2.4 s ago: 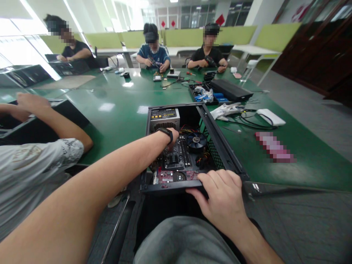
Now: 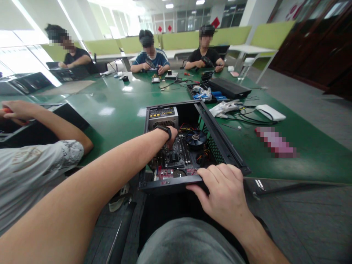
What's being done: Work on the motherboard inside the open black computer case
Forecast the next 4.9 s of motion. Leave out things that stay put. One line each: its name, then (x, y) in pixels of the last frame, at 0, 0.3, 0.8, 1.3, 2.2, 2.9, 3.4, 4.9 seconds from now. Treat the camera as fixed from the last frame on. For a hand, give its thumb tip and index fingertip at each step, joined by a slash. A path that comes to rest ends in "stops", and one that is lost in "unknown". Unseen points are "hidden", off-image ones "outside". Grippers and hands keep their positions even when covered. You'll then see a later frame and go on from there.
open black computer case: (185, 147) (185, 147) (185, 147) (185, 147) (185, 147) (185, 147) (185, 147) (171, 93)
left hand: (169, 151)/(170, 142) (168, 152)/(170, 142) (169, 150)/(170, 142) (168, 151)/(170, 142) (168, 150)/(170, 144) (168, 151)/(171, 143) (173, 150)/(172, 142) (160, 120)/(159, 117)
right hand: (192, 183)/(198, 176) (192, 184)/(198, 177) (191, 183)/(198, 176) (191, 182)/(198, 175) (192, 183)/(198, 176) (192, 183)/(198, 176) (192, 183)/(198, 176) (175, 98)/(177, 93)

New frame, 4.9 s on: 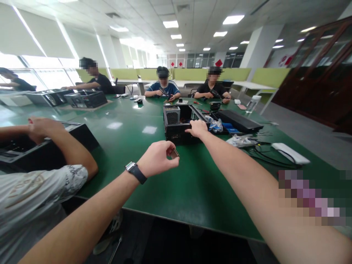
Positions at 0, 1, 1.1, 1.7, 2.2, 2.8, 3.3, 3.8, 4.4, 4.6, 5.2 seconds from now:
open black computer case: (184, 123) (201, 180) (204, 189) (209, 201) (208, 201) (205, 196) stops
left hand: (177, 158)/(176, 154) (190, 170)/(187, 167) (190, 181)/(187, 174) (181, 189)/(182, 180) (180, 192)/(183, 181) (180, 191)/(184, 179) (181, 191)/(185, 179) (181, 191)/(184, 181) (180, 189)/(183, 178) (181, 191)/(184, 180) (189, 189)/(186, 176)
right hand: (188, 128)/(190, 123) (204, 222)/(213, 217) (210, 244)/(219, 239) outside/(224, 259) outside/(225, 259) outside/(226, 258) outside/(226, 256) outside/(225, 254) outside/(224, 255) outside/(224, 254) outside/(224, 252)

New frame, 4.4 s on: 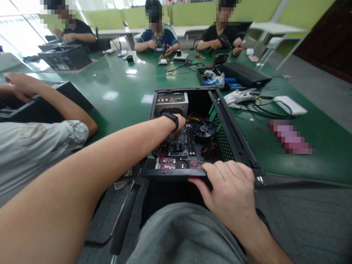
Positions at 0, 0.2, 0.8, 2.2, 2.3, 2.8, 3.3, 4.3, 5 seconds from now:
open black computer case: (194, 135) (193, 135) (193, 135) (185, 89) (186, 95) (195, 130) stops
left hand: (174, 138)/(178, 131) (174, 139)/(178, 132) (181, 137)/(180, 128) (170, 84)/(165, 82) (174, 88)/(170, 86) (179, 132)/(178, 125) (175, 136)/(177, 128) (175, 137)/(178, 129) (177, 136)/(178, 130)
right hand: (195, 177)/(203, 170) (196, 177)/(203, 170) (196, 175)/(203, 169) (183, 99)/(190, 94) (184, 108)/(192, 103) (199, 166)/(203, 160) (199, 168)/(204, 163) stops

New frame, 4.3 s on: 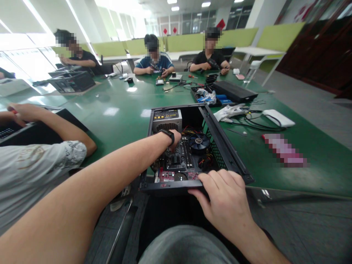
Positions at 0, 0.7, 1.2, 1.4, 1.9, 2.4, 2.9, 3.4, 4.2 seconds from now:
open black computer case: (190, 150) (190, 149) (184, 132) (180, 118) (177, 105) (181, 127) (189, 153) stops
left hand: (172, 154)/(175, 145) (173, 153)/(175, 146) (177, 123)/(175, 121) (172, 113)/(170, 111) (167, 111)/(164, 110) (173, 124)/(170, 120) (174, 153)/(175, 146) (171, 155)/(174, 145) (172, 157)/(175, 146)
right hand: (195, 187)/(200, 182) (195, 187)/(199, 182) (187, 148)/(194, 143) (181, 128)/(189, 122) (179, 111)/(182, 104) (182, 145)/(189, 141) (196, 192)/(200, 188) stops

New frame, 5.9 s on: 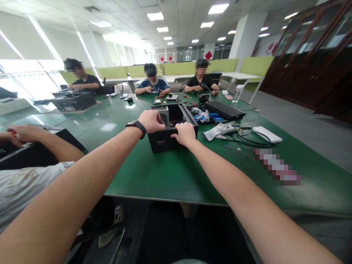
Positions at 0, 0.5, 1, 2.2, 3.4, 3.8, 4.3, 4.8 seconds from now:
open black computer case: (171, 128) (171, 119) (174, 134) (186, 170) stops
left hand: (163, 127)/(159, 124) (159, 129)/(155, 127) (163, 130)/(159, 127) (169, 171)/(170, 162) stops
right hand: (173, 133)/(177, 128) (173, 124)/(175, 118) (174, 146)/(178, 141) (196, 211)/(195, 203) stops

